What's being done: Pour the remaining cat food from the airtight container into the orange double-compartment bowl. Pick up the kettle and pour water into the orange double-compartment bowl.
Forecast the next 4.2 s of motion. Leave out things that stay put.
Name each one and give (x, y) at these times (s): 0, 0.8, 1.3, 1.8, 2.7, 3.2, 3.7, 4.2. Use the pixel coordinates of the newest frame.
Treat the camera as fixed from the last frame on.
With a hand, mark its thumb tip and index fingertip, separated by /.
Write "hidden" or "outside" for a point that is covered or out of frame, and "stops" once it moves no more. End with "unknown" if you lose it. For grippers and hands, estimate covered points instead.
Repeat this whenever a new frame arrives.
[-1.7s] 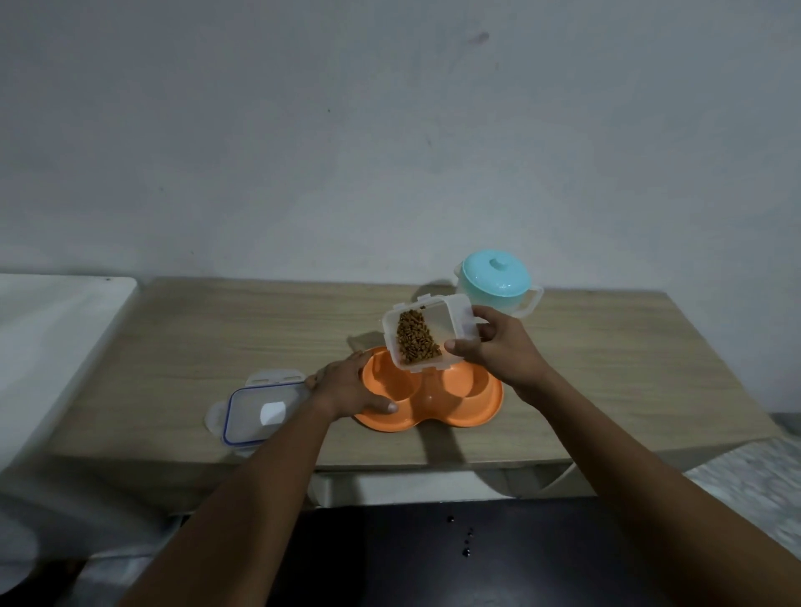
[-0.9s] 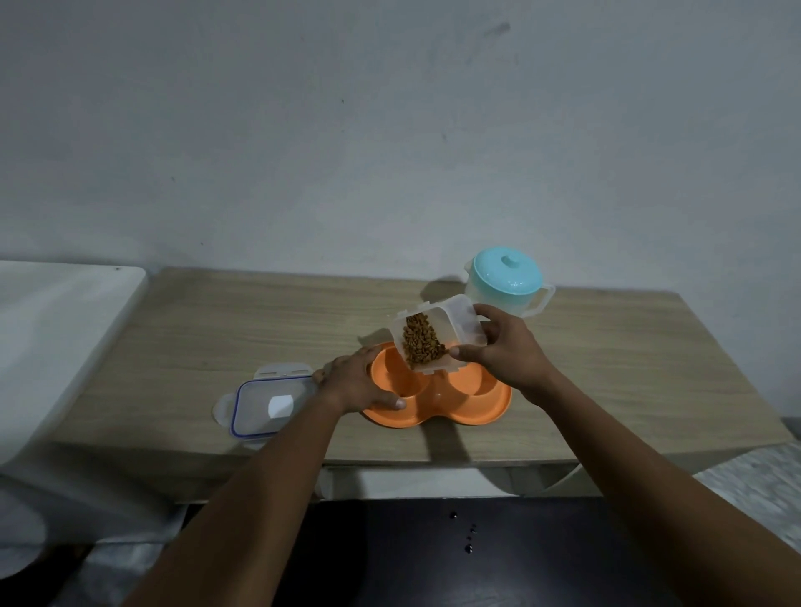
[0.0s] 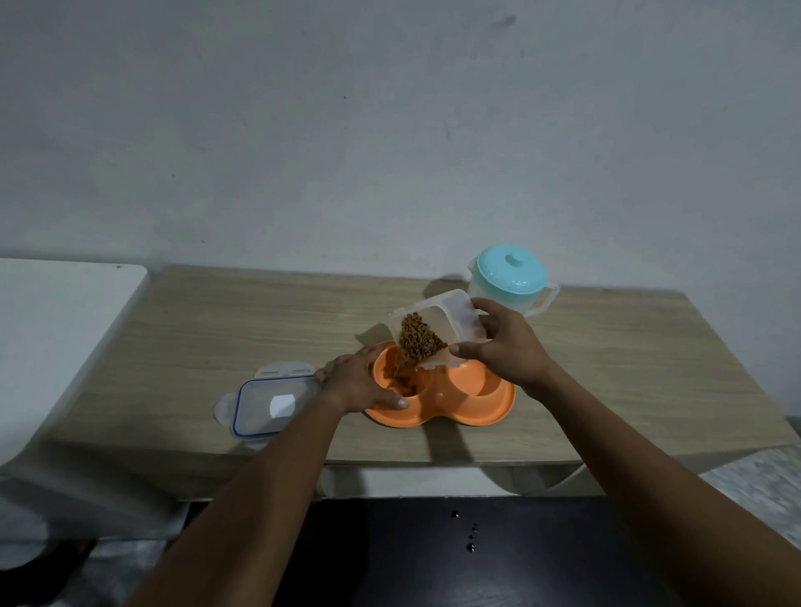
clear plastic food container: (436, 330) (438, 326) (442, 310) (404, 311) stops
plastic pitcher with blue lid: (509, 282) (509, 282) (509, 282) (509, 282) (509, 282) (516, 289) (539, 296) (570, 331)
left hand: (410, 403)/(390, 345) (412, 404)/(391, 343) (416, 403)/(390, 344) (408, 403)/(383, 342) (443, 404)/(408, 357) (447, 402)/(408, 348) (446, 405)/(407, 349) (448, 404)/(412, 357)
right hand: (449, 353)/(464, 305) (453, 345)/(468, 306) (470, 324)/(470, 318) (430, 314)/(432, 317) (549, 273)/(557, 271) (535, 266)/(527, 294) (551, 275)/(555, 296) (582, 300)/(585, 334)

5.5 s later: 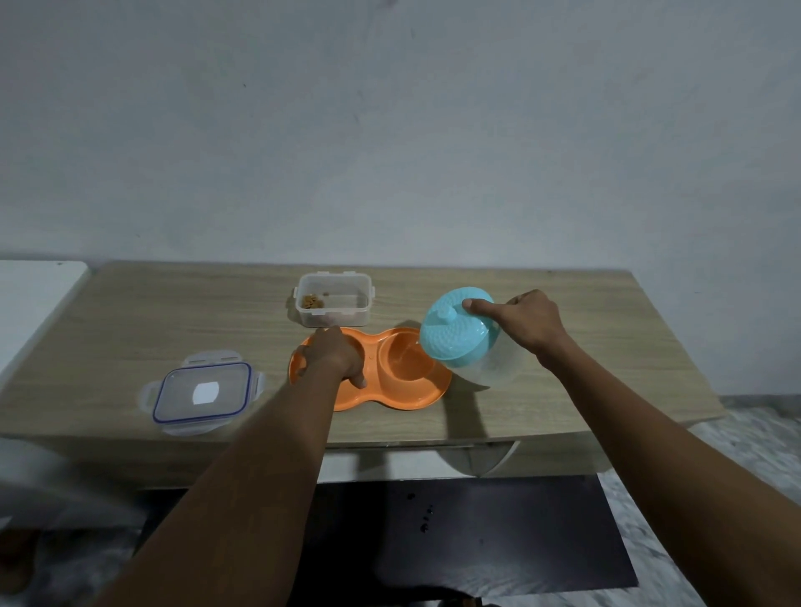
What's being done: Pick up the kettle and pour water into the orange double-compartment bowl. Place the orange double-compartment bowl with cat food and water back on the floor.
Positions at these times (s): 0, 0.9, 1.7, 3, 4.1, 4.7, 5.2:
orange double-compartment bowl: (372, 368) (372, 368) (372, 368) (372, 368) (451, 368) outside outside
plastic pitcher with blue lid: (469, 335) (473, 334) (478, 328) (423, 273) (410, 274) stops
left hand: (365, 388)/(333, 341) (364, 389)/(333, 343) (364, 387)/(333, 341) (372, 384)/(333, 324) (395, 350)/(384, 339) (758, 384)/(719, 364) outside
right hand: (467, 301)/(495, 329) (468, 299)/(498, 328) (479, 293)/(505, 322) (462, 277)/(469, 295) (524, 374)/(528, 368) outside outside

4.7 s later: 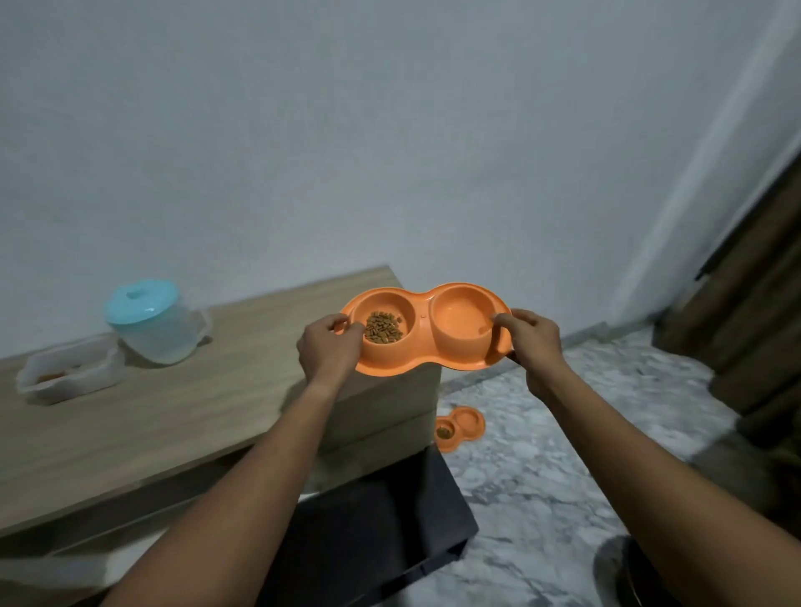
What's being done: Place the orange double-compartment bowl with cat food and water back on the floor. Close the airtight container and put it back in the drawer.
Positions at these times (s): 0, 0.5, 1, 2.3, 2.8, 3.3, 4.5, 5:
orange double-compartment bowl: (424, 329) (563, 315) (558, 343) (512, 405) (514, 406) (514, 406) (514, 406) hidden
left hand: (359, 320)/(349, 315) (517, 299)/(501, 291) (533, 334)/(521, 324) (504, 401)/(492, 397) (537, 333)/(525, 324) (505, 286)/(492, 273) outside outside
right hand: (494, 317)/(495, 314) (641, 306)/(642, 303) (605, 335)/(607, 328) (534, 388)/(540, 385) (560, 327)/(561, 323) (554, 263)/(548, 256) (23, 448)/(34, 439) outside

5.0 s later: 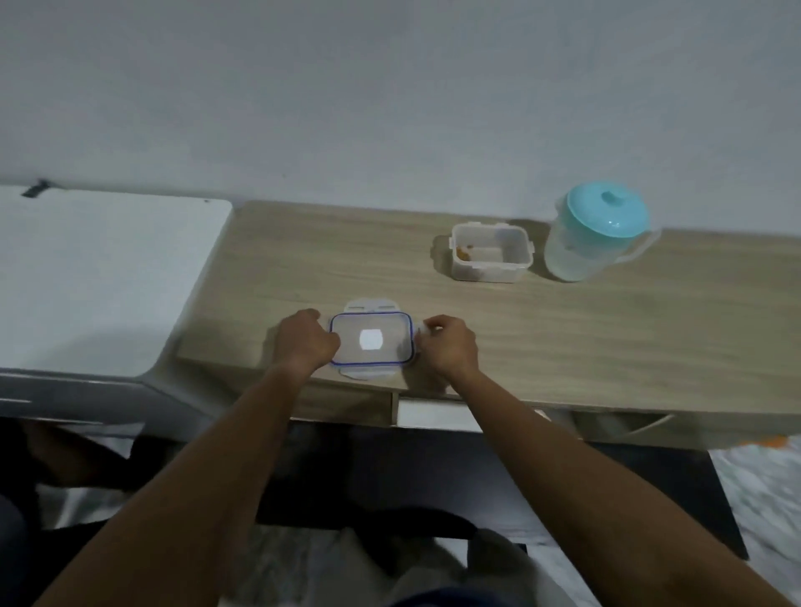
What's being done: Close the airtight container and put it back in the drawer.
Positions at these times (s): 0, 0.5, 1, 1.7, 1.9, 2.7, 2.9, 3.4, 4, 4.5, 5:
clear plastic food container: (491, 252) (491, 252) (491, 252) (491, 252) (491, 252) (491, 252) (491, 252) (479, 280) (486, 276) (488, 295) (481, 402)
clear lid with blue rim: (372, 338) (442, 232) (500, 227) (482, 268) (479, 273) (480, 272) (483, 268) (479, 268) (485, 267) (487, 285) (483, 389)
left hand: (330, 335)/(313, 312) (390, 237)/(394, 231) (451, 233)/(443, 230) (443, 278)/(420, 269) (440, 283)/(426, 285) (438, 283)/(432, 290) (462, 303)/(439, 244) (457, 316)/(451, 255) (466, 316)/(443, 276) (463, 324)/(450, 306) (461, 419)/(445, 394)
right hand: (416, 329)/(422, 326) (504, 247)/(499, 244) (527, 249)/(540, 233) (506, 287)/(526, 270) (503, 291)/(518, 282) (502, 291)/(506, 283) (483, 307)/(500, 247) (482, 320)/(480, 252) (481, 310)/(498, 272) (487, 326)/(497, 300) (489, 418)/(507, 377)

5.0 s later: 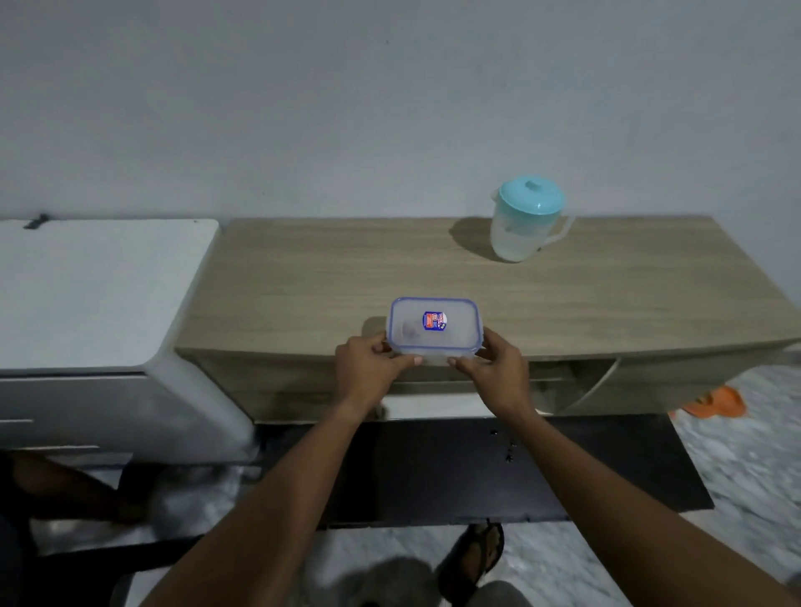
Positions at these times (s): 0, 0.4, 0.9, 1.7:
clear plastic food container: (434, 334) (445, 506) (457, 408) (438, 395)
clear lid with blue rim: (434, 323) (444, 371) (439, 409) (421, 364)
left hand: (424, 360)/(410, 343) (429, 413)/(416, 393) (430, 444)/(419, 422) (411, 383)/(403, 395)
right hand: (450, 364)/(463, 331) (458, 412)/(472, 377) (456, 442)/(465, 413) (431, 382)/(444, 368)

